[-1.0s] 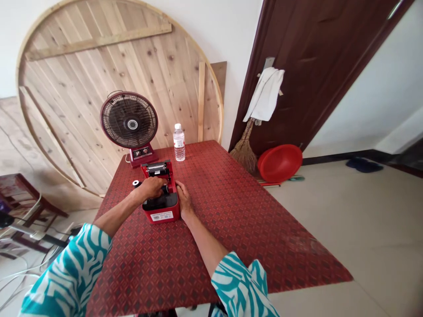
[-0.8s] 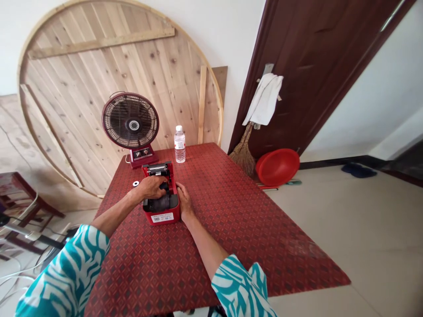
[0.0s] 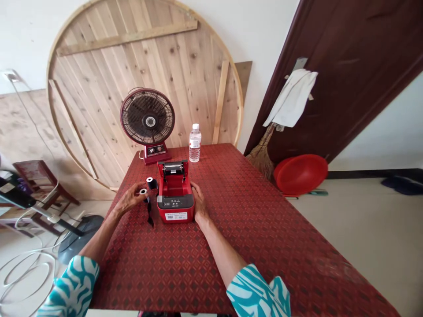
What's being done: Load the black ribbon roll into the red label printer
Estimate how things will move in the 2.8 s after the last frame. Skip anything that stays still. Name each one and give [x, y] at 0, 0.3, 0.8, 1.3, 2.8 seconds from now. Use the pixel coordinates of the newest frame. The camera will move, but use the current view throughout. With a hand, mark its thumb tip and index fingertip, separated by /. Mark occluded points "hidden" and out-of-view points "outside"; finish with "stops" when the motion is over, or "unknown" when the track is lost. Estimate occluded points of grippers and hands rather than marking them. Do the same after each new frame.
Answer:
black ribbon roll with white core: [151, 183] [151, 183] [155, 178] [175, 189] hidden
left hand: [147, 194]/[147, 185] [151, 185]/[152, 184] [154, 180]/[156, 169] [175, 192]/[178, 190] [157, 192]/[161, 191]
right hand: [193, 188]/[189, 183] [193, 188]/[189, 183] [193, 188]/[189, 182] [192, 188]/[189, 182] [205, 187]/[197, 181]

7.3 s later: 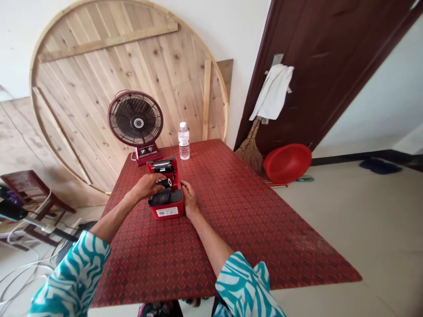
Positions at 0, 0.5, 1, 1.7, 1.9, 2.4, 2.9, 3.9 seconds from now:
left hand: [163, 188]/[168, 180] [168, 189]/[172, 187] [157, 193]/[161, 190] [142, 193]/[146, 190] [148, 196]/[146, 198] [152, 197]/[147, 199] [152, 198]/[146, 198] [165, 186]/[170, 182]
right hand: [183, 186]/[180, 181] [185, 174]/[182, 169] [184, 176]/[175, 176] [191, 182]/[185, 175] [187, 183]/[184, 179] [185, 186]/[181, 182] [185, 187]/[181, 182] unknown

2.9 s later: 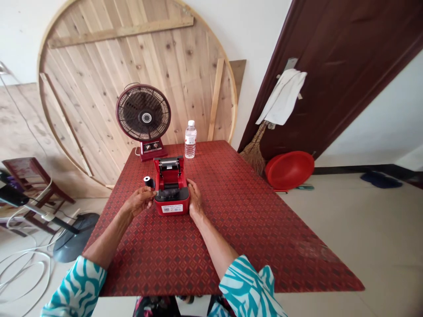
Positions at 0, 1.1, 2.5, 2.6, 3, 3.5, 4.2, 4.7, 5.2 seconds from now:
black ribbon roll with white core: [171, 186] [171, 182] [142, 196] stops
black ribbon roll with white core: [148, 182] hidden [139, 173] [140, 172] [171, 182] [172, 185] hidden hidden hidden
left hand: [157, 193]/[150, 193] [170, 183]/[175, 180] [141, 174]/[142, 173] [142, 173]/[144, 169] [170, 184]/[174, 180] [174, 185]/[177, 184] [169, 211]/[178, 205] [150, 196]/[162, 188] [151, 189]/[149, 190]

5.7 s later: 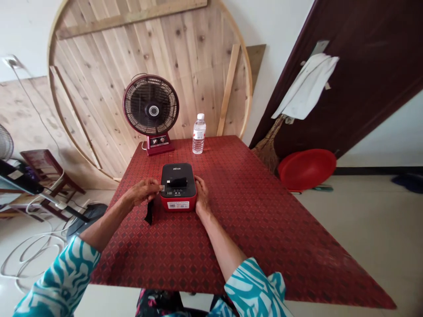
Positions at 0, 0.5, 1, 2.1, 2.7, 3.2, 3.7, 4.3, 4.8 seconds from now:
black ribbon roll with white core: [148, 190] [148, 190] [148, 190] [148, 190] [148, 190] [148, 188] [177, 175] [179, 180] hidden
black ribbon roll with white core: hidden hidden [179, 183] [179, 170] [153, 176] stops
left hand: [166, 188]/[158, 190] [164, 189]/[156, 193] [167, 174]/[168, 175] [172, 173]/[175, 166] [154, 181]/[151, 175] [150, 195]/[149, 187] [173, 179]/[177, 171] [179, 181]/[183, 180] [176, 191]/[179, 185]
right hand: [197, 181]/[193, 177] [197, 182]/[193, 177] [197, 182]/[193, 177] [196, 182]/[193, 177] [196, 182]/[193, 177] [196, 182]/[192, 177] [195, 182]/[192, 177] [198, 177]/[195, 171] [200, 165]/[192, 161]

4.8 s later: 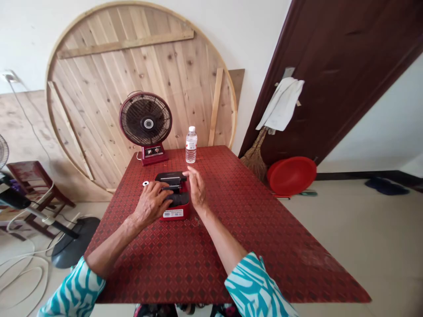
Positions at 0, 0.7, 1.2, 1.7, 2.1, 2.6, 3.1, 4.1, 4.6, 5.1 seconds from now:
black ribbon roll with white core: hidden hidden hidden hidden hidden [172, 191] [171, 188] [131, 194] [141, 202] [141, 202]
left hand: [170, 200]/[173, 194] [153, 195]/[158, 193] [157, 194]/[152, 198] [158, 196]/[152, 197] [158, 197]/[151, 197] [160, 186]/[158, 188] [171, 189]/[173, 194] [133, 197]/[131, 191] [138, 192]/[136, 186] [146, 179]/[146, 174]
right hand: [191, 174]/[184, 171] [198, 187]/[190, 181] [190, 189]/[186, 185] stops

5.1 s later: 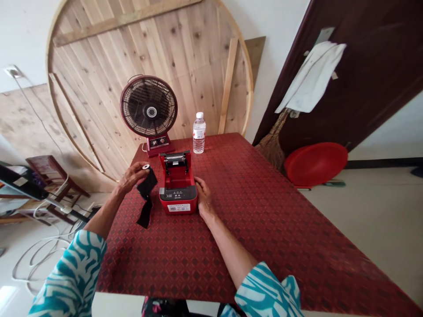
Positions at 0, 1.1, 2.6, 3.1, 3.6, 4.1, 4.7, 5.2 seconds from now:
black ribbon roll with white core: [147, 173] [178, 185] hidden hidden [176, 185] [176, 184] [178, 180] [177, 178]
left hand: [149, 172]/[150, 167] [183, 185]/[185, 184] [165, 188]/[158, 194] [165, 191]/[154, 196] [166, 193]/[155, 197] [175, 181]/[178, 182] [176, 182]/[181, 182] [177, 181]/[182, 178]
right hand: [196, 183]/[192, 177] [197, 154]/[193, 150] [197, 181]/[197, 175] [197, 182]/[195, 176] [197, 182]/[195, 176] [196, 183]/[193, 177] stops

